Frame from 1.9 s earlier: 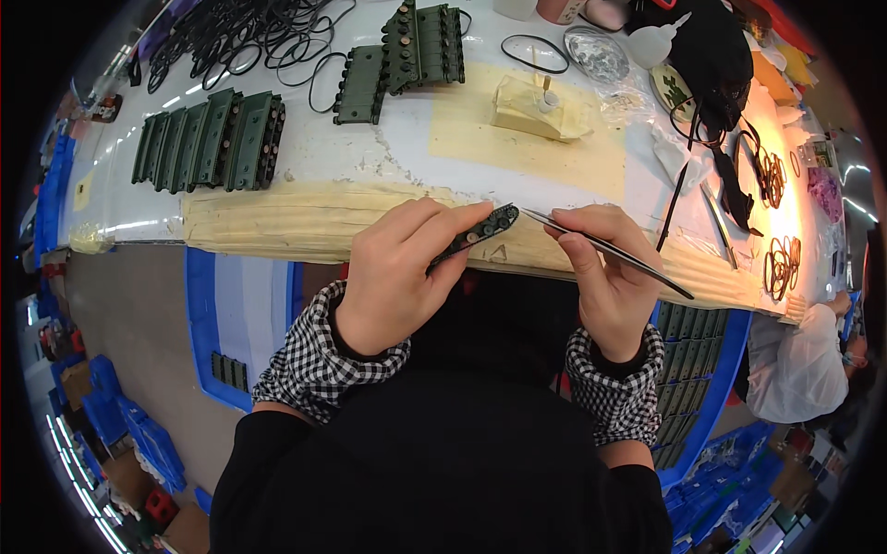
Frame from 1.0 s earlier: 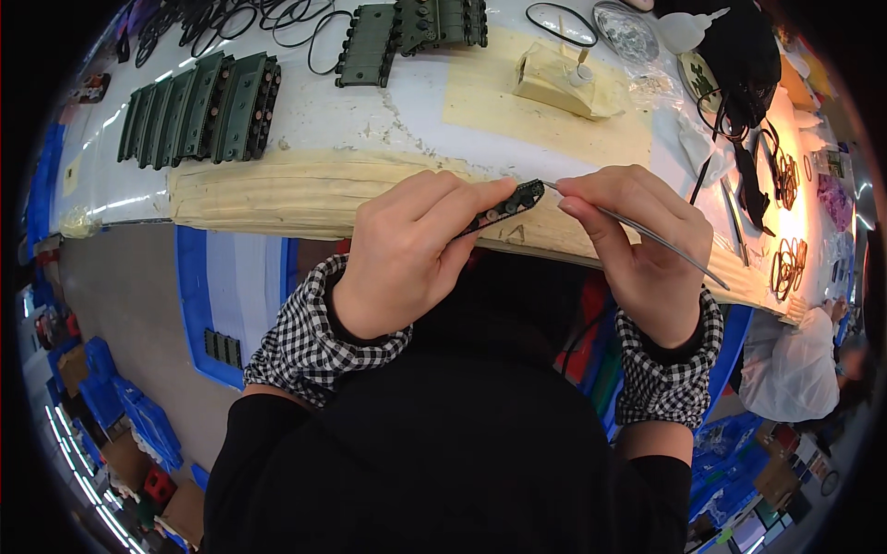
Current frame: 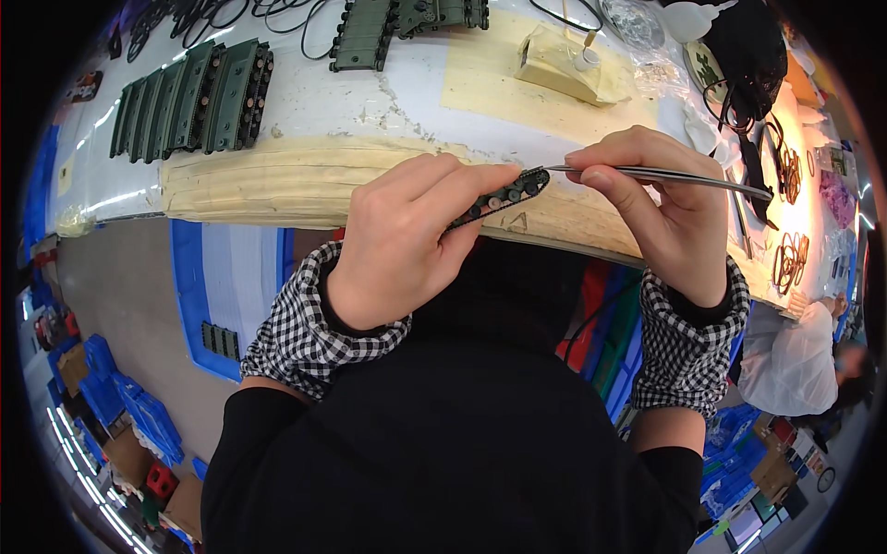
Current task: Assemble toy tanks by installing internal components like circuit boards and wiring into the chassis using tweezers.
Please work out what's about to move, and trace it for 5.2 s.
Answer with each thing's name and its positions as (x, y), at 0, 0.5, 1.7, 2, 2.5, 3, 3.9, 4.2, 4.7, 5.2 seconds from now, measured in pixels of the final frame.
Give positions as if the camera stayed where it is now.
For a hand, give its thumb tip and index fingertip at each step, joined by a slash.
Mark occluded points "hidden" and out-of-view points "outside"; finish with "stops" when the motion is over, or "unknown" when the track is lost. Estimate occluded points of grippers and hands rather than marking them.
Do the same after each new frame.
green toy tank chassis with tracks: (499, 199) (497, 200) (494, 197) (492, 193) (536, 192) (549, 192) (555, 167) (565, 176) (547, 208) (534, 229)
metal tweezers: (660, 176) (657, 182) (677, 193) (626, 226) (672, 234) (657, 228) (650, 217) (645, 229) (681, 263) (674, 269)
left hand: (468, 205)/(506, 168) (465, 212)/(505, 173) (468, 205)/(500, 170) (478, 196)/(504, 156) (491, 198)/(547, 159) (469, 196)/(544, 157) (542, 189)/(540, 130) (525, 187)/(536, 131) (511, 204)/(523, 144) (496, 198)/(521, 154)
right hand: (585, 172)/(582, 160) (582, 180)/(576, 168) (619, 169)/(604, 152) (578, 208)/(582, 199) (580, 204)/(635, 195) (576, 206)/(620, 197) (569, 187)/(618, 188) (568, 189)/(616, 204) (592, 320)/(643, 209) (583, 248)/(616, 200)

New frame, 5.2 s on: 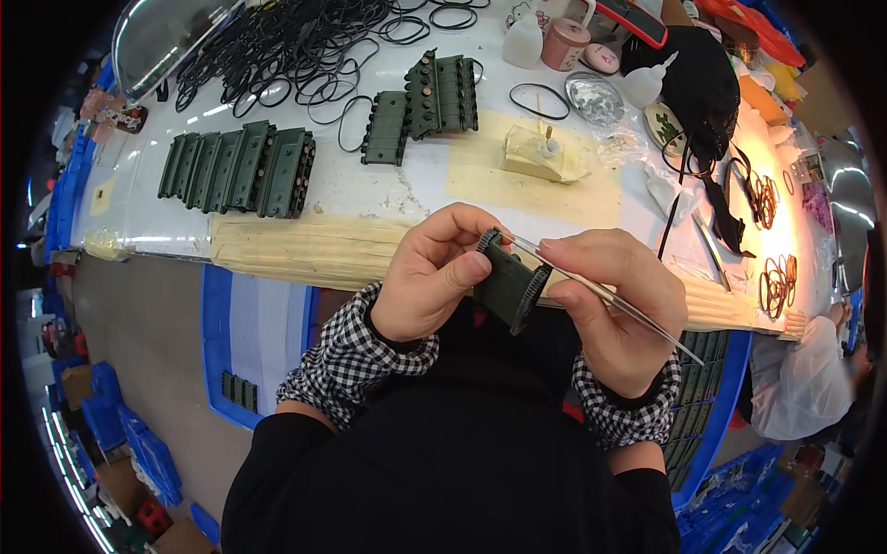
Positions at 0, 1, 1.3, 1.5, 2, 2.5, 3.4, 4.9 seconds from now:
green toy tank chassis with tracks: (509, 283) (492, 285) (494, 288) (495, 292) (500, 263) (502, 236) (496, 243) (498, 270)
metal tweezers: (604, 294) (574, 345) (632, 301) (620, 288) (563, 286) (560, 283) (560, 282) (591, 290)
left hand: (479, 261)/(498, 229) (482, 271)/(487, 249) (464, 265)/(479, 241) (463, 268)/(481, 245) (488, 291)/(491, 249) (488, 274)/(482, 253) (492, 272)/(488, 242) (459, 277)/(494, 246)
right hand: (536, 288)/(554, 252) (515, 294)/(519, 267) (548, 298)/(559, 263) (554, 282)/(556, 253) (511, 283)/(526, 247) (524, 267)/(525, 246) (527, 263)/(527, 243) (542, 275)/(545, 259)

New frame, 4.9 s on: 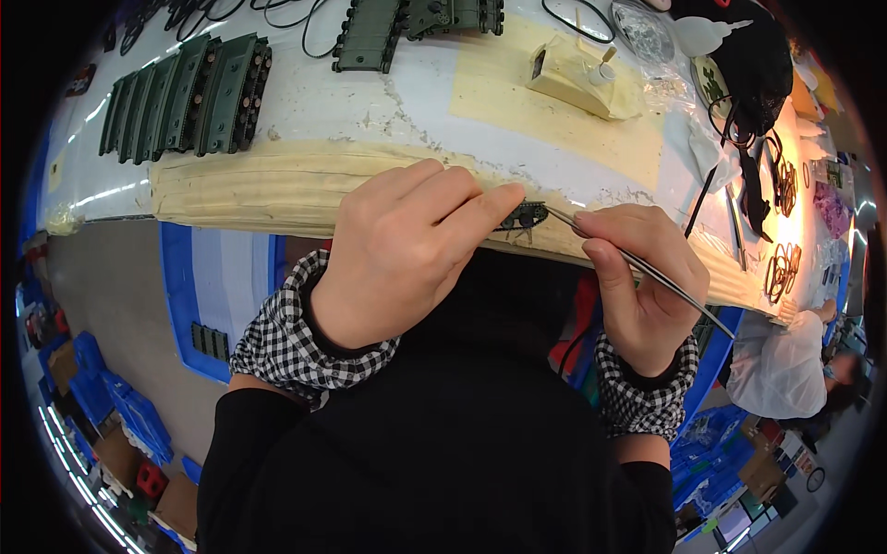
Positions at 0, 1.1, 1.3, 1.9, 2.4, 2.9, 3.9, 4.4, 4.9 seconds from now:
green toy tank chassis with tracks: (516, 219) (513, 218) (514, 219) (544, 205) (549, 261) (411, 235) (448, 224) (463, 201) (495, 212)
metal tweezers: (642, 269) (669, 232) (657, 234) (625, 244) (622, 301) (584, 299) (591, 230) (579, 266) (599, 257)
left hand: (461, 222)/(514, 188) (450, 226)/(512, 191) (449, 225)/(508, 191) (509, 219)/(538, 189) (517, 273)/(541, 255) (402, 231)/(388, 160) (450, 216)/(450, 143) (420, 180)/(450, 116) (458, 215)/(482, 175)
right hand: (579, 237)/(588, 217) (630, 216)/(605, 207) (609, 218)/(597, 205) (549, 229)/(588, 174) (552, 278)/(596, 248) (546, 273)/(547, 252) (524, 203)/(559, 204) (507, 248)/(549, 248) (530, 199)/(571, 228)

